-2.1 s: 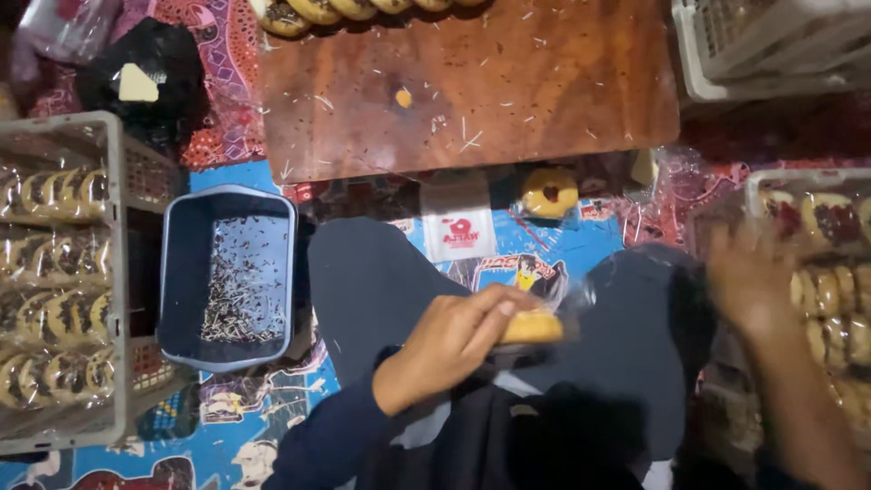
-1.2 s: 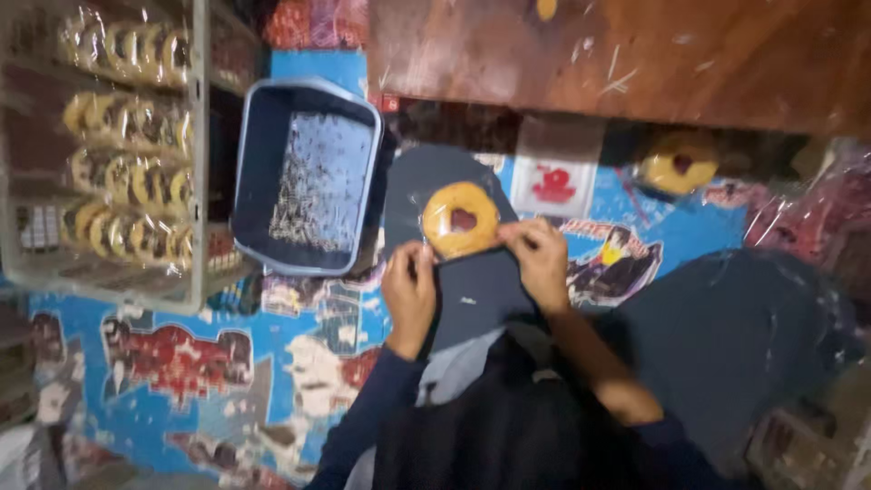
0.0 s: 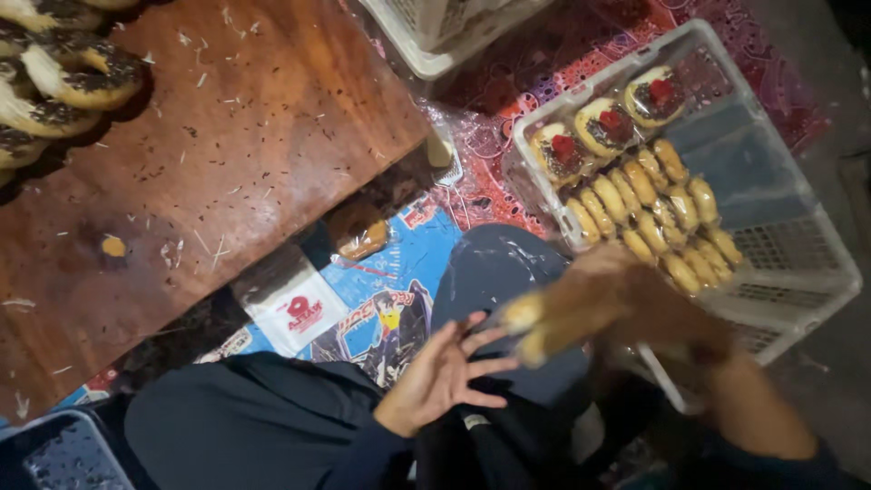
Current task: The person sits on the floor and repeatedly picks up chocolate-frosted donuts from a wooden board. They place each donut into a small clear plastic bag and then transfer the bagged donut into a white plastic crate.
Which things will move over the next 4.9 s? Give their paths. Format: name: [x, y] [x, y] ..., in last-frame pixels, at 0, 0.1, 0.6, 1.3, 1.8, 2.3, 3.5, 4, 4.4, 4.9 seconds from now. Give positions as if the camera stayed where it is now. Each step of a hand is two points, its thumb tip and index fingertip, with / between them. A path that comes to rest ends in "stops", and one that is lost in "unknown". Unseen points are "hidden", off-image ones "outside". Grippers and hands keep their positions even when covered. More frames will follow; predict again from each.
bagged chocolate donut: [528, 312] [620, 206] hidden hidden hidden hidden hidden hidden hidden hidden
bagged chocolate donut: [547, 342] [642, 237] [582, 173] stops
chocolate sprinkle donut: hidden hidden hidden [11, 90] [76, 77] [207, 164] [301, 325] [331, 426] [323, 392] [215, 427]
clear plastic bag with red logo: [297, 308] [297, 308] [302, 306] [271, 319] [179, 373] [200, 321] [343, 297] [411, 343] [380, 362] [249, 411]
left hand: [453, 327]/[488, 320] [413, 325]/[448, 314] [279, 321]/[251, 309] [213, 365]/[150, 365] [81, 392]/[112, 363] [130, 342]/[141, 319] [275, 306]/[300, 284] [314, 404]/[325, 392] [156, 474]/[196, 384] [208, 471]/[206, 472]
right hand: [603, 281]/[598, 226] [661, 232]/[663, 185] [465, 198]/[470, 175] [264, 331]/[241, 308] [113, 125]/[134, 11] [228, 192]/[259, 101] [321, 278]/[310, 270] [409, 295]/[374, 263] [357, 402]/[334, 360] [262, 391]/[264, 386]

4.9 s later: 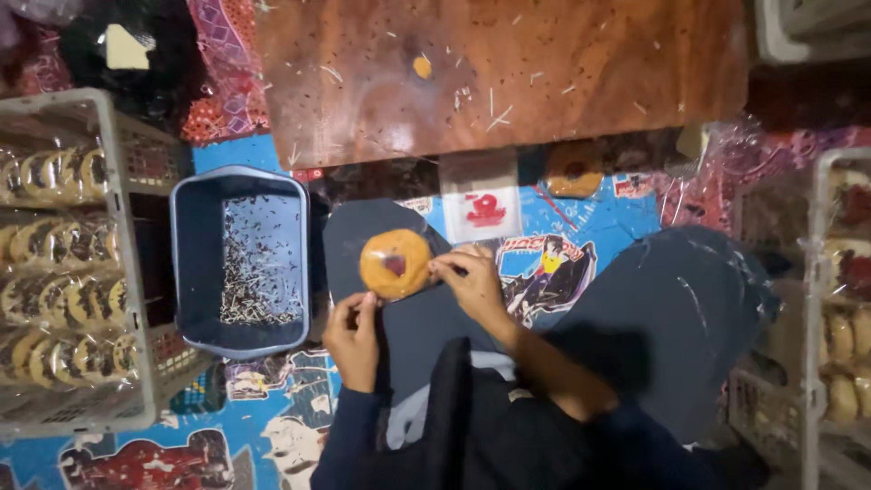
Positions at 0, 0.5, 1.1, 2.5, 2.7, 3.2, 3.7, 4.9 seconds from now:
bagged chocolate donut: [573, 170] [758, 237] outside hidden hidden hidden outside outside
chocolate sprinkle donut: [396, 264] [592, 192] outside hidden hidden hidden hidden hidden
chocolate sprinkle donut: outside outside outside outside outside [570, 34] [568, 164] [625, 345]
clear plastic bag with red logo: [396, 267] [588, 192] outside hidden hidden hidden hidden hidden
clear plastic bag with red logo: [482, 206] [482, 206] [482, 206] [367, 198] [371, 202] [390, 169] [499, 157] [621, 331]
left hand: [370, 292]/[365, 291] [578, 181]/[578, 179] [676, 272]/[704, 278] [328, 173]/[355, 165] [322, 171]/[344, 163] [358, 158]/[380, 141] [456, 136]/[492, 121] [612, 322]/[632, 313]
right hand: [436, 262]/[436, 258] [574, 182]/[577, 180] outside [452, 70]/[474, 32] outside [543, 89]/[665, 14] [572, 228]/[724, 115] [654, 301]/[663, 274]

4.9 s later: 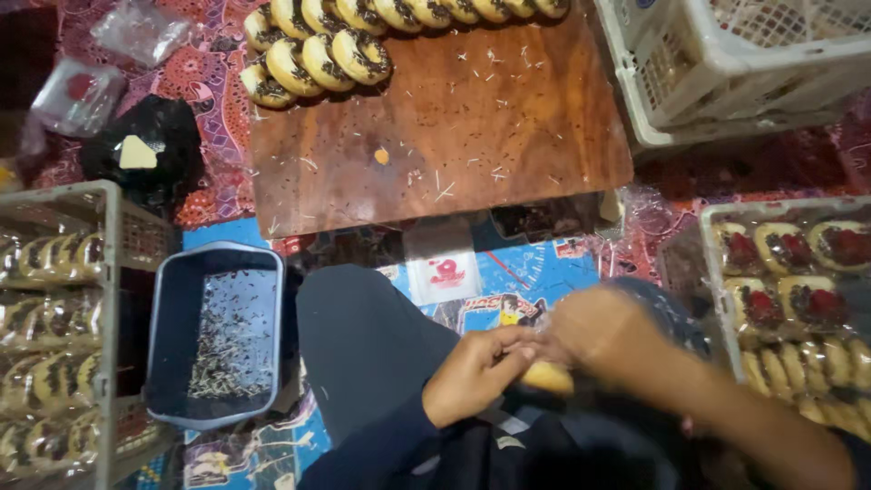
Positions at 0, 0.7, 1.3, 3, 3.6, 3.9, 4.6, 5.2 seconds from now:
chocolate sprinkle donut: [544, 374] [418, 339] [345, 318] [526, 258] stops
chocolate sprinkle donut: [551, 5] [551, 5] [551, 5] [551, 5] [551, 5] [564, 172] [507, 265] [515, 331]
clear plastic bag with red logo: [544, 365] [416, 337] [344, 320] [526, 258] stops
clear plastic bag with red logo: [444, 271] [444, 271] [444, 271] [349, 223] [367, 211] [436, 230] [489, 259] [510, 322]
left hand: [523, 350]/[540, 342] [482, 409]/[501, 402] [313, 361]/[313, 359] [320, 210]/[340, 207] [342, 211]/[364, 203] [403, 211]/[426, 202] [468, 251]/[464, 229] [485, 305]/[505, 299]
right hand: [557, 332]/[559, 308] [538, 365]/[512, 323] [379, 315]/[377, 313] [520, 56]/[541, 55] [557, 172]/[632, 107] [528, 193]/[629, 129] [497, 309]/[600, 227] [539, 310]/[525, 284]

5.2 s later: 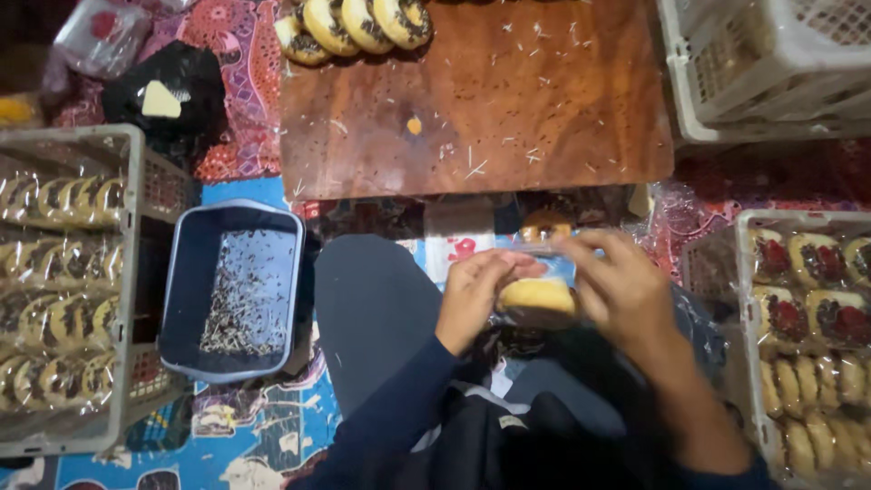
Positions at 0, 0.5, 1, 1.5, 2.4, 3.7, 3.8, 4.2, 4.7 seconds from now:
chocolate sprinkle donut: [536, 298] [434, 288] [355, 280] [531, 232] [548, 236] stops
chocolate sprinkle donut: outside outside outside outside outside [502, 226] [499, 237] [504, 265] [524, 335]
clear plastic bag with red logo: [536, 286] [438, 284] [362, 283] [531, 233] [548, 236] stops
clear plastic bag with red logo: [460, 249] [460, 249] [460, 249] [456, 256] [404, 254] [490, 222] [480, 232] [496, 264] [520, 327]
left hand: [514, 266]/[533, 263] [504, 389]/[524, 370] [335, 330]/[329, 328] [448, 288]/[433, 247] [370, 222]/[396, 216] [423, 212]/[435, 197] [449, 221]/[442, 203] [465, 254]/[446, 238] [485, 301]/[498, 301]
right hand: [570, 275]/[560, 248] [536, 358]/[518, 336] [407, 290]/[403, 289] [535, 234]/[548, 221] [458, 214]/[449, 189] [485, 281]/[574, 188] [480, 281]/[569, 183] [513, 270]/[517, 247] [532, 309]/[520, 283]

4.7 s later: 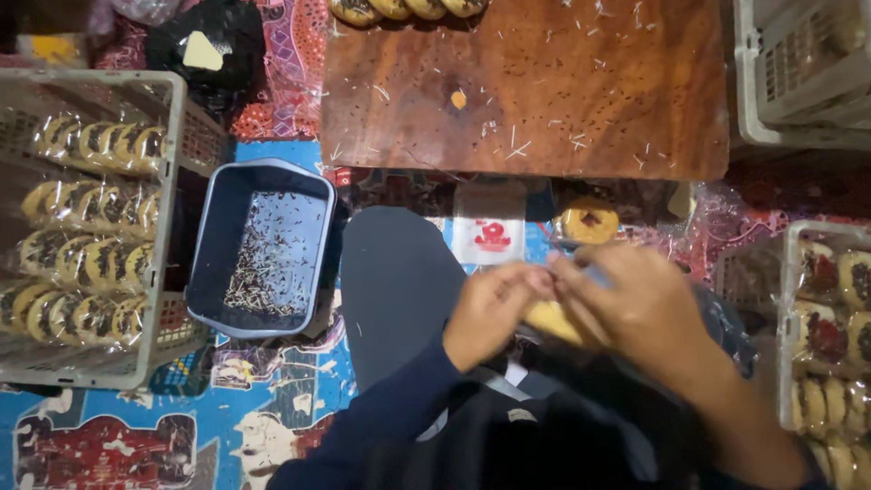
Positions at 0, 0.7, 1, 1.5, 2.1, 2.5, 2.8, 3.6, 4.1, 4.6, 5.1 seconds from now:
chocolate sprinkle donut: hidden hidden hidden hidden [786, 455] outside outside outside hidden hidden hidden
chocolate sprinkle donut: [588, 219] [588, 219] [588, 219] [645, 284] [764, 420] hidden hidden hidden hidden hidden hidden
chocolate sprinkle donut: [553, 320] [473, 303] [400, 245] [610, 226] [777, 395] [783, 389] [749, 374] [822, 428] hidden hidden hidden
clear plastic bag with red logo: hidden hidden hidden hidden [786, 455] outside outside outside hidden hidden hidden
clear plastic bag with red logo: [588, 219] [588, 219] [588, 219] [645, 284] [764, 420] hidden hidden hidden hidden hidden hidden
clear plastic bag with red logo: [553, 310] [474, 317] [401, 251] [609, 227] [764, 393] [766, 385] [728, 370] [824, 427] hidden hidden hidden
clear plastic bag with red logo: [490, 233] [490, 233] [490, 233] [490, 233] [490, 233] [490, 233] [490, 233] [490, 233] [499, 247] [375, 219] [357, 195]
left hand: [532, 277]/[545, 278] [438, 262]/[453, 258] [378, 270]/[369, 268] [576, 233]/[554, 221] [714, 366]/[729, 387] [738, 380]/[731, 367] [696, 364]/[690, 350] [552, 260]/[550, 241] [473, 232]/[467, 210] [345, 210]/[366, 197] [332, 190]/[357, 175]
right hand: [582, 290]/[573, 262] [507, 265]/[489, 264] [450, 255]/[449, 252] [603, 236]/[602, 232] [824, 465]/[809, 357] outside outside [862, 420]/outside [496, 221]/[504, 217] [483, 101]/[482, 82] [551, 123]/[605, 47]

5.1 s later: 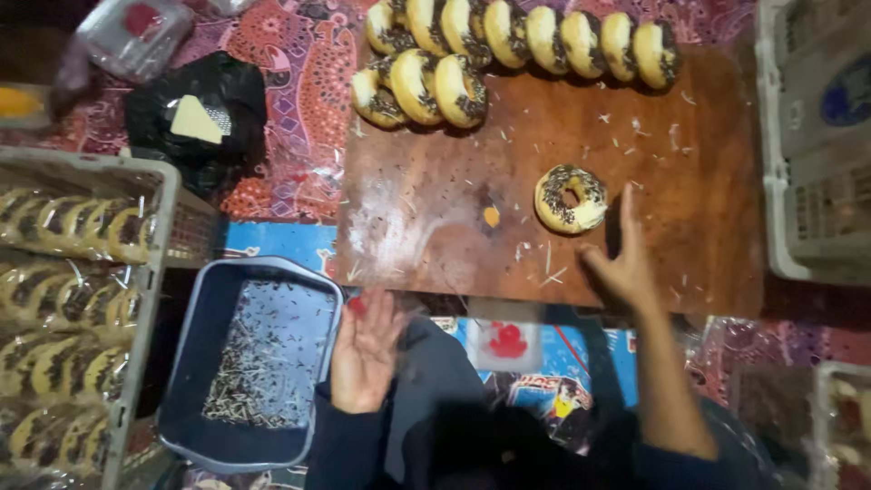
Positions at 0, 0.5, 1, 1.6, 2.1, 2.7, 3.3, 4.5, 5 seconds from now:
chocolate sprinkle donut: [570, 199] [553, 349] [551, 343] outside outside [432, 379] [600, 335] hidden hidden
chocolate sprinkle donut: [460, 91] [460, 91] [460, 91] [460, 91] [460, 91] [460, 91] [460, 91] [550, 226] [583, 366]
clear plastic bag with red logo: [370, 310] [486, 322] [550, 337] outside outside [433, 383] [600, 335] hidden hidden
clear plastic bag with red logo: [505, 339] [505, 339] [505, 339] [505, 339] [505, 339] [505, 339] [504, 349] [402, 308] [518, 338]
left hand: [346, 310]/[372, 289] [452, 313]/[484, 288] [554, 362]/[574, 340] outside [561, 464]/[582, 441] [417, 418]/[406, 405] [484, 345]/[473, 321] [350, 310]/[372, 282] [475, 328]/[493, 295]
right hand: [578, 251]/[630, 183] [560, 397]/[677, 317] [626, 427]/[727, 387] [680, 482]/[689, 460] [583, 486]/[561, 464] [476, 387]/[481, 382] [488, 304]/[492, 291] [528, 262]/[614, 198] [595, 424]/[713, 332]

